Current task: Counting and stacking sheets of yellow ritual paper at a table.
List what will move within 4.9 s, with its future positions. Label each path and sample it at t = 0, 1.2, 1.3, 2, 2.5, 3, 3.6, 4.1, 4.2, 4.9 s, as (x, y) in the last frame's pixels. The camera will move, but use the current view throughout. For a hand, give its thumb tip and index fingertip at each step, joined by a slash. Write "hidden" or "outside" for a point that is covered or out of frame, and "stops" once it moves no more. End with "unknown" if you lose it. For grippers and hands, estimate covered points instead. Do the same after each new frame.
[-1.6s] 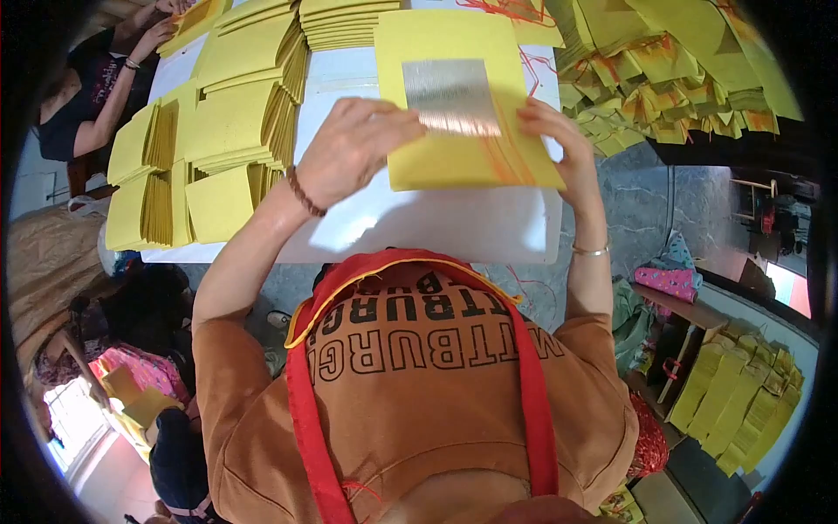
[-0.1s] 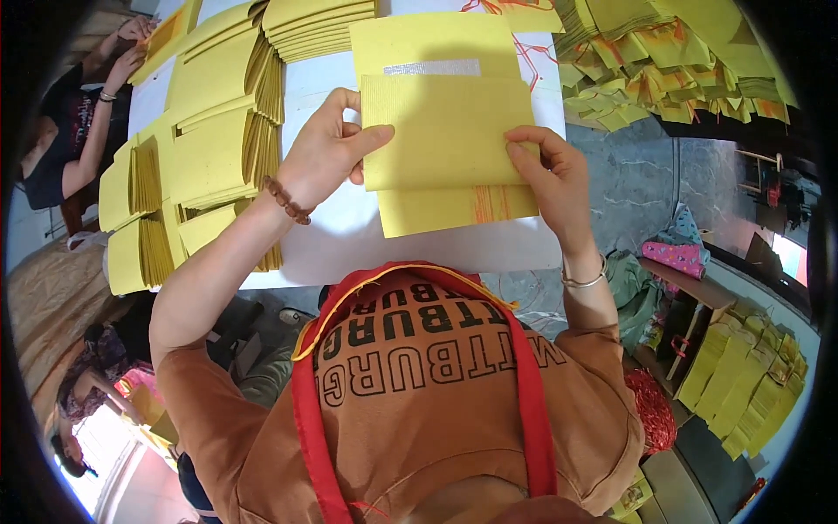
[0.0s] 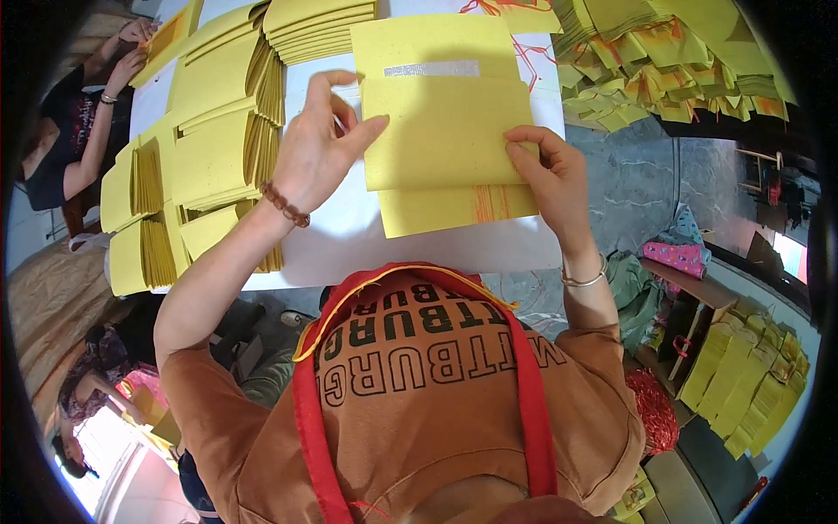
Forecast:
bunch of yellow ritual paper with silver foil: (446, 131) (441, 132) (443, 134) (450, 108) (502, 69) (407, 132) (224, 244) (232, 230) (230, 230) (238, 231)
left hand: (375, 122)/(360, 103) (455, 190)/(455, 132) (458, 186)/(463, 130) (472, 176)/(486, 115) (532, 142)/(530, 119) (445, 160)/(461, 133) (230, 244)/(232, 224) (266, 250)/(246, 221) (264, 247)/(240, 219) (247, 242)/(235, 221)
right hand: (513, 148)/(506, 139) (448, 201)/(451, 125) (458, 187)/(467, 115) (469, 155)/(484, 94) (524, 117)/(534, 73) (510, 93)/outside (271, 237)/(243, 237) (285, 237)/(259, 227) (285, 239)/(257, 220) (279, 267)/(255, 242)

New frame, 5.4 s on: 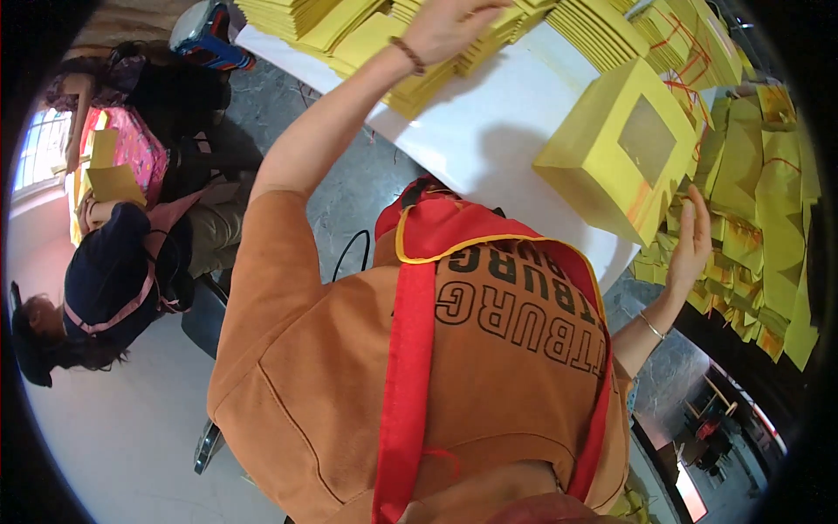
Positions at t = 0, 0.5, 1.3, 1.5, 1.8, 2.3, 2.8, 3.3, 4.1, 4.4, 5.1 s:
left hand: (494, 9)/(503, 3) (607, 208)/(639, 184) (629, 176)/(623, 166) (630, 165)/(619, 157) (626, 171)/(616, 162) (622, 173)/(614, 164) (607, 191)/(637, 193) (603, 201)/(637, 195) (623, 186)/(626, 183) (618, 183)/(633, 192) (619, 192)/(626, 187)
right hand: (691, 208)/(694, 190) (655, 203)/(660, 191) (673, 222)/(654, 193) (649, 211)/(650, 190) (633, 213)/(653, 188) (632, 214)/(653, 189) (651, 206)/(652, 188) (651, 207)/(651, 187) (639, 212)/(653, 192) stops

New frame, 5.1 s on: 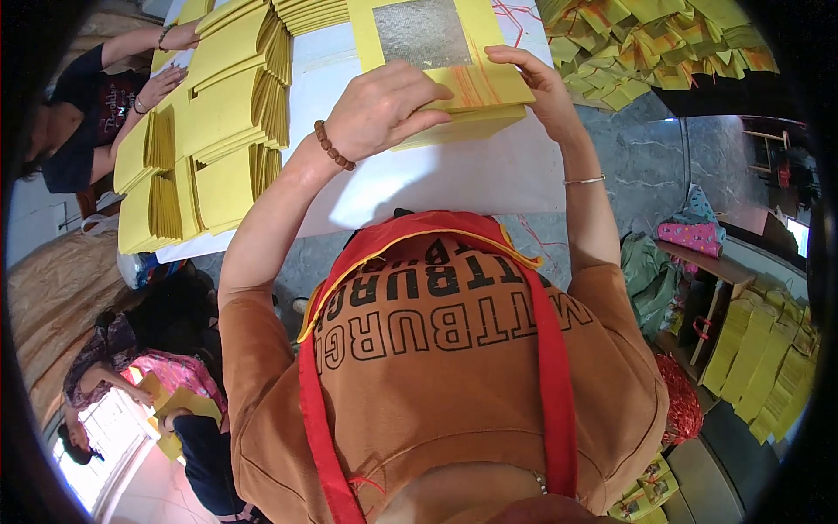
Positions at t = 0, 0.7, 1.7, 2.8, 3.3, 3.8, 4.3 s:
bunch of yellow ritual paper with silver foil: (426, 37) (424, 36) (424, 35) (426, 34) (425, 32) (433, 65) (447, 61)
left hand: (440, 108)/(442, 95) (429, 94)/(427, 95) (438, 121)/(461, 95) (419, 114)/(456, 75) (389, 95)/(405, 51) (383, 123)/(401, 92) (389, 91)/(383, 93)
right hand: (503, 87)/(490, 56) (501, 86)/(488, 56) (502, 76)/(488, 59) (501, 85)/(491, 56) (493, 99)/(478, 46) (515, 106)/(500, 85) (500, 90)/(496, 73)

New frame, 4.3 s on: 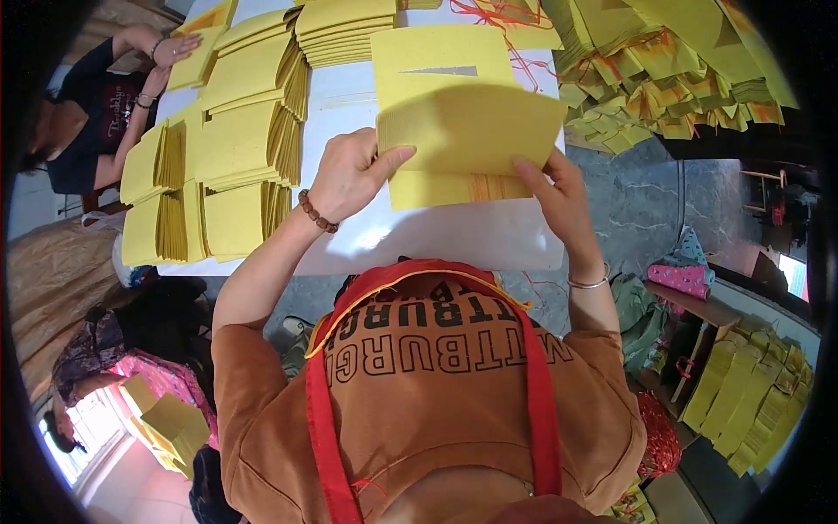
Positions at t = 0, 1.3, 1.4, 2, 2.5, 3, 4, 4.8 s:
bunch of yellow ritual paper with silver foil: (465, 131) (454, 118) (454, 118) (457, 118) (457, 114) (465, 119) (306, 170) (245, 227)
left hand: (407, 156)/(399, 155) (402, 127)/(403, 95) (403, 125)/(403, 97) (470, 203)/(493, 144) (464, 178)/(468, 119) (465, 184)/(472, 122) (380, 150)/(387, 113) (272, 231)/(262, 203)
right hand: (513, 167)/(510, 148) (512, 136)/(510, 119) (511, 136)/(509, 118) (511, 134)/(511, 116) (458, 155)/(477, 101) (463, 161)/(471, 109) (469, 165)/(470, 82) (370, 269)/(348, 246)

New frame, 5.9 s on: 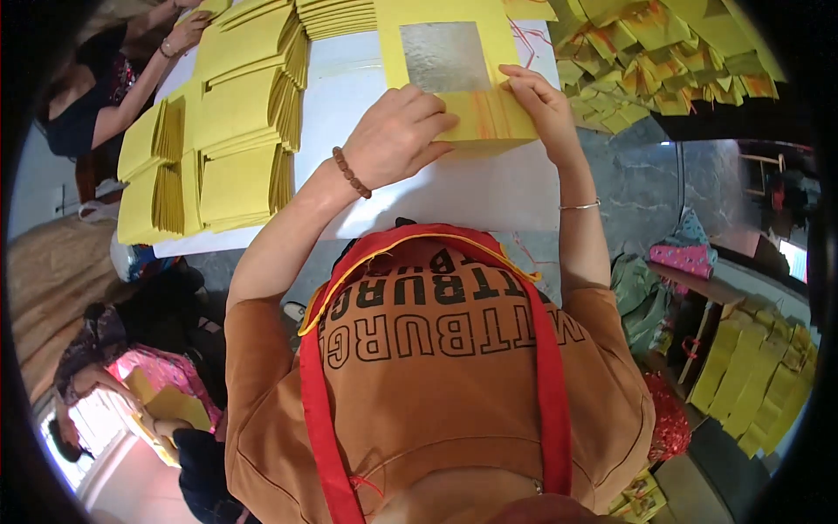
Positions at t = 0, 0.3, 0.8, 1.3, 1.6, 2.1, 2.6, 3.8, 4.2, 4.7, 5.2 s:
left hand: (445, 148)/(454, 120) (447, 123)/(442, 119) (440, 112)/(434, 118) (436, 98)/(433, 107) (440, 98)/(439, 108) (437, 97)/(437, 109) (393, 112)/(420, 54) (408, 86)/(406, 96) (409, 78)/(401, 69) (396, 81)/(392, 48) (465, 145)/(482, 89)
right hand: (514, 82)/(503, 86) (540, 77)/(508, 94) (543, 74)/(502, 84) (508, 97)/(501, 79) (504, 110)/(501, 74) (508, 103)/(504, 71) (513, 95)/(504, 82) (509, 87)/(514, 67) (506, 93)/(508, 76) (504, 86)/(506, 75) (504, 84)/(506, 76)

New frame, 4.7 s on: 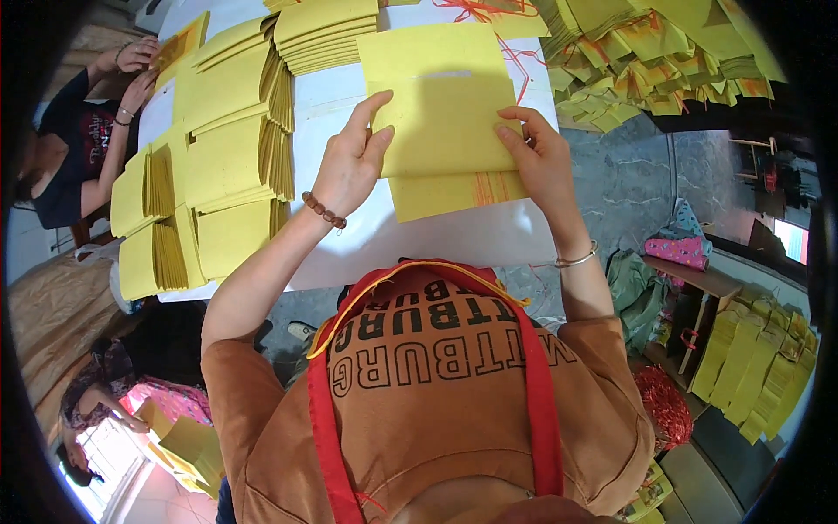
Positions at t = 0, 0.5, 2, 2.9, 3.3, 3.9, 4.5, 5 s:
bunch of yellow ritual paper with silver foil: (445, 126) (445, 124) (479, 98) (231, 233) (238, 235) (238, 226) stops
left hand: (389, 135)/(381, 95) (464, 205)/(480, 146) (474, 146)/(489, 110) (238, 241)/(240, 218) (232, 258)/(224, 233) (259, 254)/(250, 241) (230, 242)/(249, 233) (247, 234)/(251, 232)
right hand: (501, 131)/(502, 116) (500, 128)/(501, 115) (496, 117)/(494, 58) (274, 254)/(253, 236) (286, 262)/(252, 232) (281, 249)/(246, 226) (267, 252)/(245, 219) (268, 252)/(248, 224)

